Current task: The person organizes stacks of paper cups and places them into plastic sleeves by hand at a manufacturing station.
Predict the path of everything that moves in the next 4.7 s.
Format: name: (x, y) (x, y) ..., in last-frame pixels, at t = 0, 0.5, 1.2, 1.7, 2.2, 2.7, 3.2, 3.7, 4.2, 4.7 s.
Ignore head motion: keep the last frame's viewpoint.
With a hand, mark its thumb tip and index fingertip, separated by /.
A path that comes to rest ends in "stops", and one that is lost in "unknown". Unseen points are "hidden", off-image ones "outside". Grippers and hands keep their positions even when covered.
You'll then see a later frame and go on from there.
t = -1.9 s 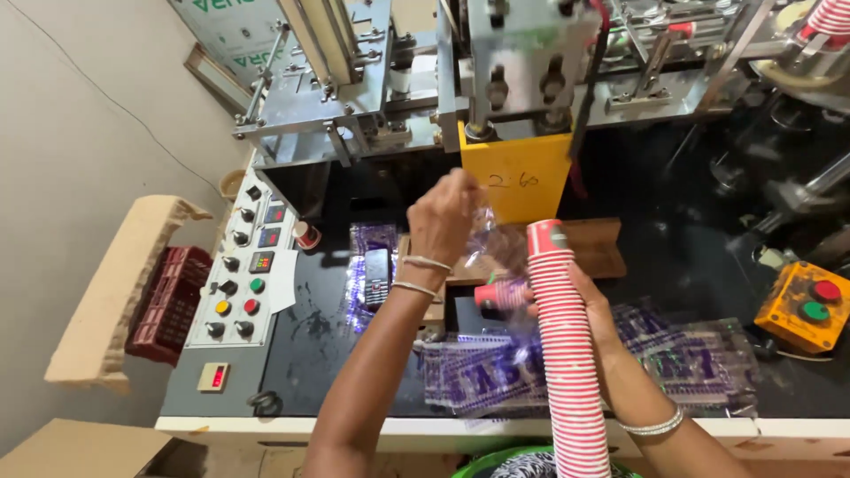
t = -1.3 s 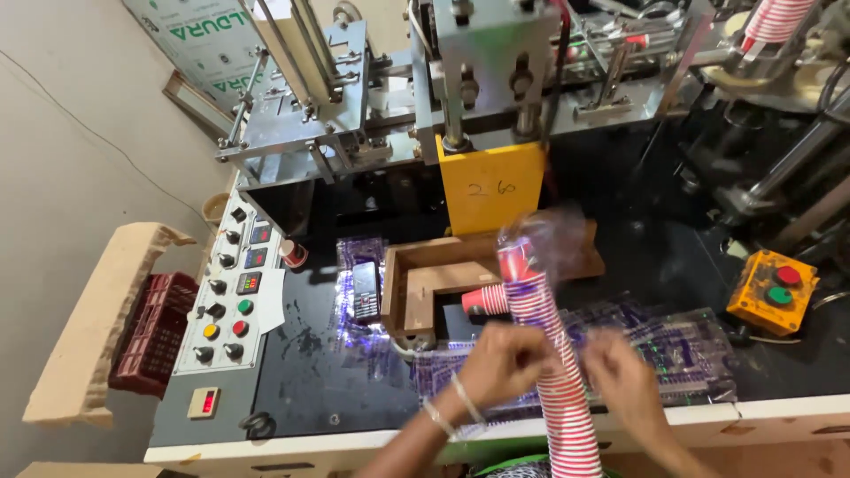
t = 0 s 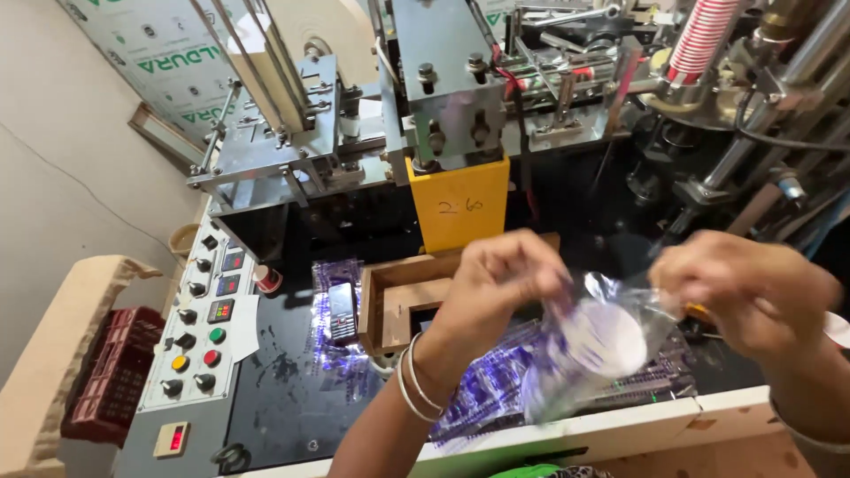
long stack of red paper cups: (584, 358) (634, 360) (650, 321) (555, 380) (507, 328) (468, 418) (448, 332) outside hidden hidden
clear plastic sleeve with purple print: (587, 348) (631, 355) (648, 315) (552, 370) (507, 328) (467, 416) (447, 329) outside hidden hidden
short stack of red paper cups: (452, 320) (452, 320) (452, 320) (452, 320) (452, 320) (452, 320) (452, 320) (433, 325) (389, 293) (389, 293)
left hand: (555, 276)/(561, 270) (580, 384)/(578, 384) (570, 164)/(586, 205) (556, 281)/(566, 284) (489, 328)/(477, 327) (471, 369)/(463, 356) (426, 394)/(403, 340) outside/(296, 461) outside (427, 410)/(424, 388)
right hand: (674, 288)/(665, 279) (671, 336)/(671, 307) (668, 206)/(671, 185) (564, 282)/(550, 265) (513, 364)/(506, 295) (495, 369)/(488, 352) (519, 290)/(519, 316) (460, 343)/(448, 307) (433, 325)/(463, 296) (508, 339)/(531, 301)

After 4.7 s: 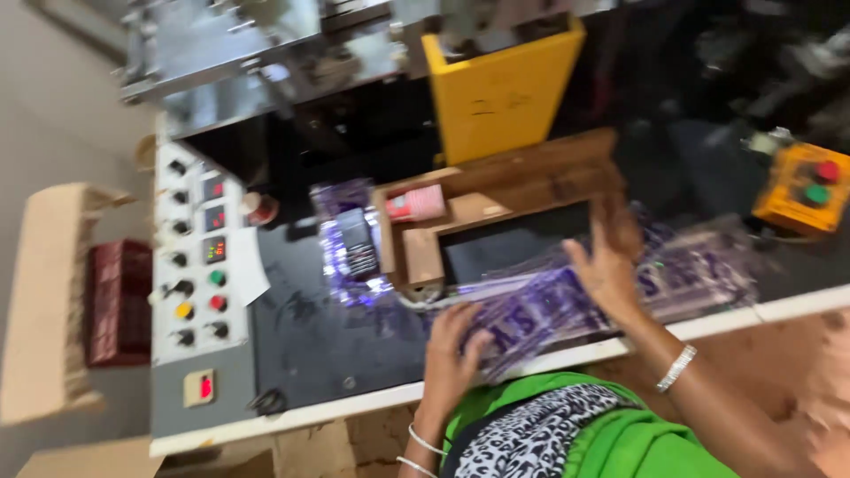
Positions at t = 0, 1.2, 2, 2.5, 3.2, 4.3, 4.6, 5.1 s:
clear plastic sleeve with purple print: (538, 312) (585, 276) (524, 257) (517, 288) (491, 267) (517, 267) stops
left hand: (482, 333)/(476, 310) (577, 294)/(558, 282) (530, 222)/(517, 217) (515, 270)/(511, 257) (461, 251)/(461, 253) (479, 285)/(480, 279) (488, 278)/(480, 275) (505, 249)/(496, 238)
right hand: (566, 245)/(600, 199) (659, 252)/(662, 252) (555, 242)/(571, 253) (532, 273)/(531, 265) (536, 269)/(533, 270) outside outside outside

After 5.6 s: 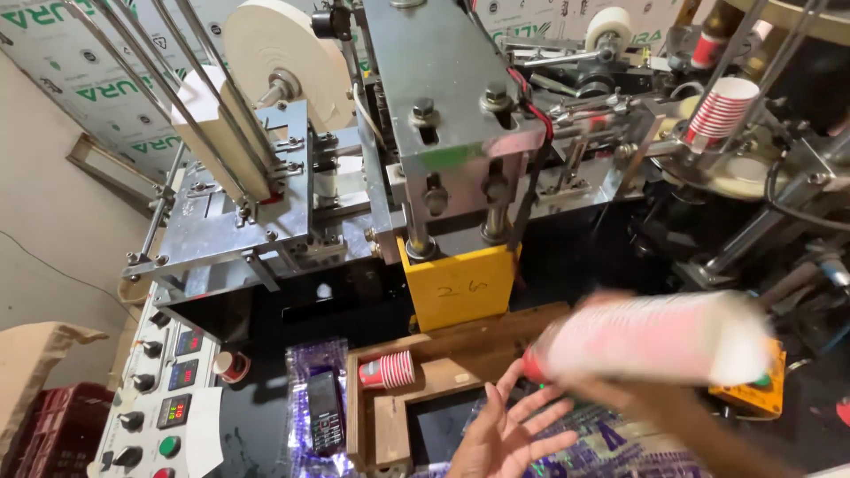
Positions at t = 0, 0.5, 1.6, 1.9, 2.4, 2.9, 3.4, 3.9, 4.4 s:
tall stack of red paper cups: (644, 343) (477, 445) outside outside outside outside outside outside outside
left hand: (489, 386)/(523, 370) (423, 426)/(436, 391) outside outside/(506, 477) outside outside outside outside outside
right hand: (554, 355)/(605, 271) (549, 449)/(513, 446) (496, 461)/(472, 410) outside/(468, 420) (511, 457)/(500, 378) outside/(496, 404) outside/(492, 440) outside/(507, 446) outside/(503, 450)

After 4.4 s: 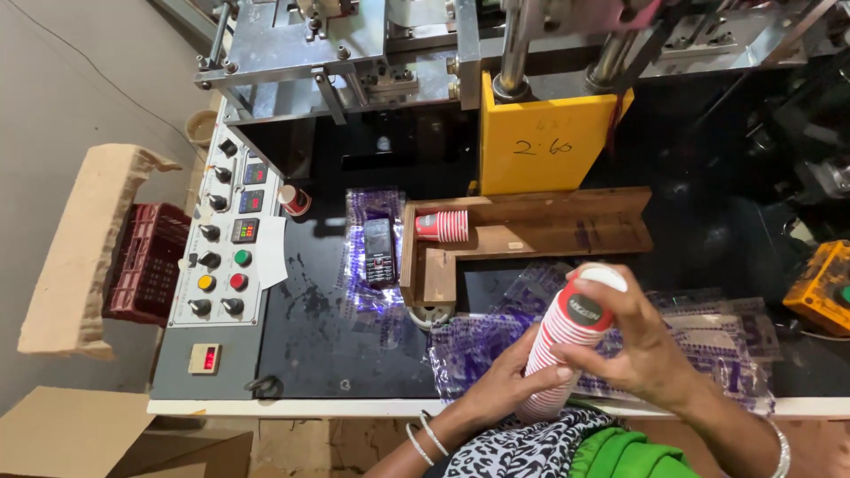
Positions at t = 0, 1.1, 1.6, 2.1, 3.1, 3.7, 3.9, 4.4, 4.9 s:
tall stack of red paper cups: (567, 343) (562, 341) (541, 375) (504, 276) (516, 261) (512, 254) (535, 250) (516, 264) (556, 246)
left hand: (566, 371)/(564, 320) (564, 395)/(561, 346) (552, 386)/(558, 349) (521, 303)/(497, 250) (527, 288)/(503, 232) (525, 282)/(504, 224) (529, 286)/(512, 218) (532, 296)/(493, 233) (539, 301)/(496, 229)
right hand: (560, 357)/(582, 281) (561, 374)/(580, 301) (580, 249)/(571, 201) (535, 239)/(552, 189) (598, 229)/(629, 166) (585, 240)/(641, 163) (537, 275)/(580, 190) (588, 236)/(666, 162) (562, 259)/(650, 176)

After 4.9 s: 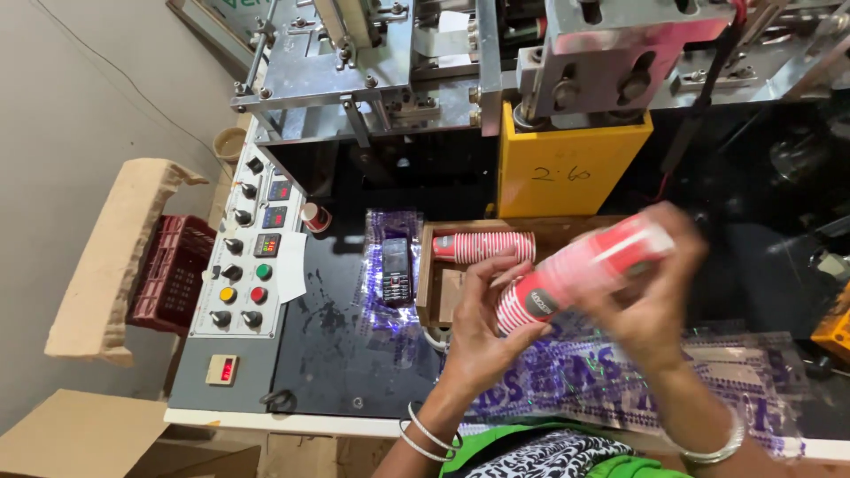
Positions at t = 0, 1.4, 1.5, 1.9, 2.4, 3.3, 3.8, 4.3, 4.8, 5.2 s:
clear plastic sleeve with purple print: (561, 315) (561, 315) (561, 315) (561, 315) (561, 315) (561, 315) (561, 315) (611, 375) outside (749, 474)
tall stack of red paper cups: (571, 276) (648, 253) (580, 286) (585, 293) (591, 257) (545, 246) stops
left hand: (554, 329)/(513, 258) (517, 335)/(506, 260) (525, 340)/(525, 271) (531, 336)/(516, 279) (530, 324)/(503, 275) (521, 354)/(524, 335) (489, 371)/(498, 342) (483, 364)/(495, 350) (640, 314)/(628, 301) (564, 324)/(597, 337)
right hand: (577, 290)/(664, 213) (592, 299)/(693, 219) (554, 329)/(642, 240) (542, 345)/(624, 262) (600, 289)/(598, 238) (601, 241)/(613, 235) (617, 314)/(628, 307) (629, 307)/(631, 303) (652, 350)/(675, 353) (676, 350)/(640, 303)

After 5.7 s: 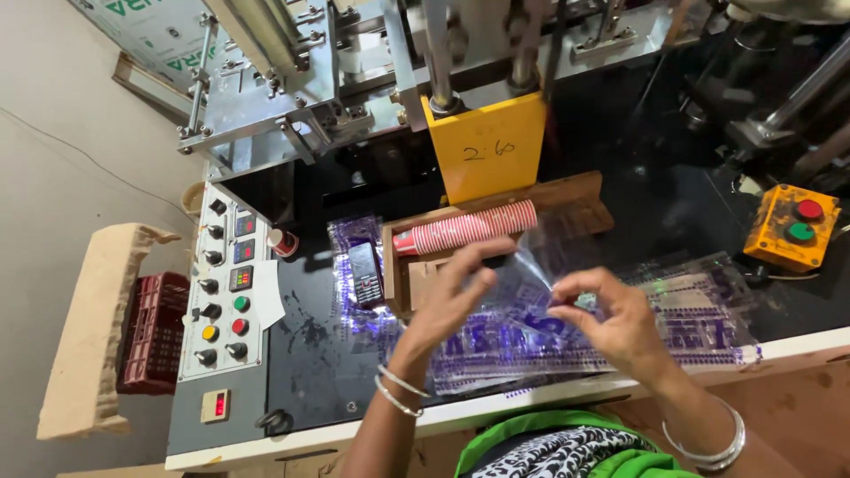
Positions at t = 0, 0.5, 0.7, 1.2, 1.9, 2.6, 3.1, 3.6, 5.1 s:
clear plastic sleeve with purple print: (545, 285) (532, 319) (534, 311) (528, 326) (530, 305) (526, 281) (523, 227) (476, 262) (532, 288)
left hand: (503, 275)/(512, 251) (525, 284)/(527, 279) (523, 273)/(521, 271) (538, 298)/(539, 293) (527, 287)/(520, 282) (517, 261)/(514, 255) (485, 251)/(482, 253) (374, 245)/(373, 239) (464, 283)/(460, 289)
right hand: (556, 308)/(563, 286) (552, 298)/(553, 292) (553, 294)/(553, 285) (536, 322)/(554, 316) (542, 274)/(544, 262) (532, 262)/(533, 244) (543, 265)/(538, 263) (604, 285)/(598, 276) unknown

